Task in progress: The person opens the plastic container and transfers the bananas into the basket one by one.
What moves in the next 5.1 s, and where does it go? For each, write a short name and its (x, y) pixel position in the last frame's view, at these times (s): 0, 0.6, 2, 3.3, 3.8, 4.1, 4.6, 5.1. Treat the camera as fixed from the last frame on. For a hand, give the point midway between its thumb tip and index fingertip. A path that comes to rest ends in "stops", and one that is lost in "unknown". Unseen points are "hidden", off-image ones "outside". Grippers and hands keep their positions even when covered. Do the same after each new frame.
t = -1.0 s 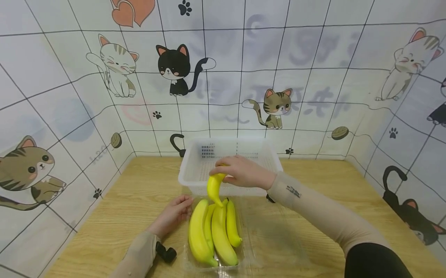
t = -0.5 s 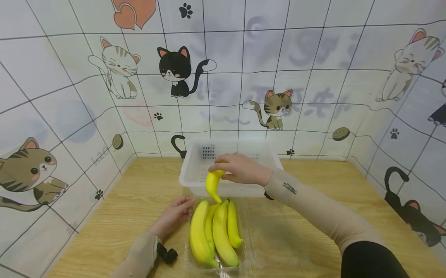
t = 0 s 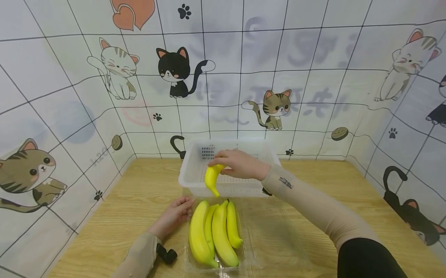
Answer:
small yellow banana: (210, 177) (210, 172) (201, 163) (200, 166) stops
right hand: (218, 170) (217, 165) (209, 158) (207, 162) stops

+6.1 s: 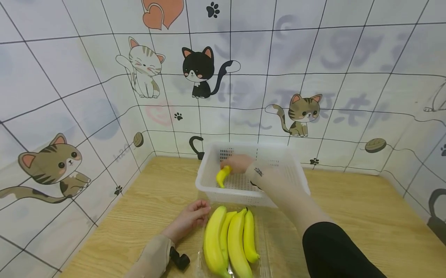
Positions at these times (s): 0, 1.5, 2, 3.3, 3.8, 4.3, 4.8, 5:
right hand: (228, 173) (233, 176) (232, 180) (229, 174) (225, 175) (220, 199) (218, 231) (218, 238)

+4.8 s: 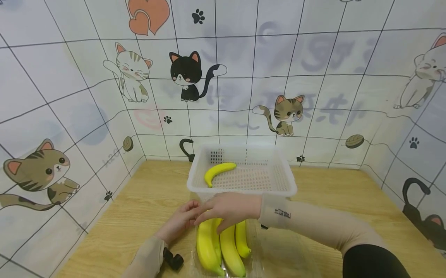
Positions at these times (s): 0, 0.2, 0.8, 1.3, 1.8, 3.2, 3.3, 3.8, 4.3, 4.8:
large yellow banana with green stem: (205, 242) (205, 242) (205, 242) (206, 242) (208, 242) (208, 241) (208, 241) (207, 240) (208, 239) (211, 235)
right hand: (209, 229) (209, 235) (209, 240) (209, 238) (210, 237) (209, 233) (209, 233) (209, 231) (209, 231) (212, 228)

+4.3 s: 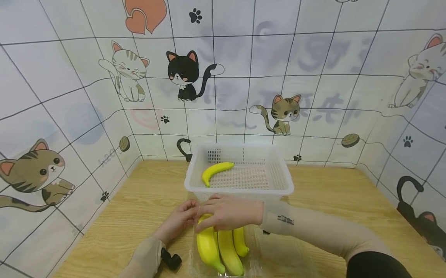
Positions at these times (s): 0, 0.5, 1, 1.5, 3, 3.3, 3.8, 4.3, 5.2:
large yellow banana with green stem: (206, 239) (209, 235) (210, 223) (211, 206) (217, 172) (216, 170) (218, 170) (217, 175) (215, 179)
right hand: (207, 230) (210, 227) (212, 213) (216, 197) (223, 168) (223, 166) (224, 167) (222, 172) (221, 177)

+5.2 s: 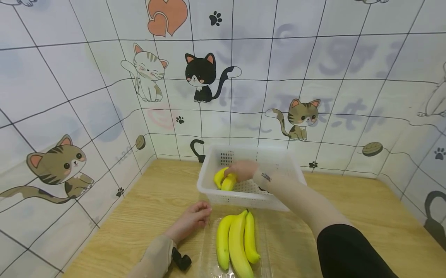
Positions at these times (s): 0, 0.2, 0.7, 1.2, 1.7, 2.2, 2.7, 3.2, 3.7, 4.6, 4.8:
right hand: (233, 180) (232, 181) (232, 182) (232, 182) (233, 180) (235, 170) (234, 166) (235, 190) (237, 221) (240, 251) (240, 252)

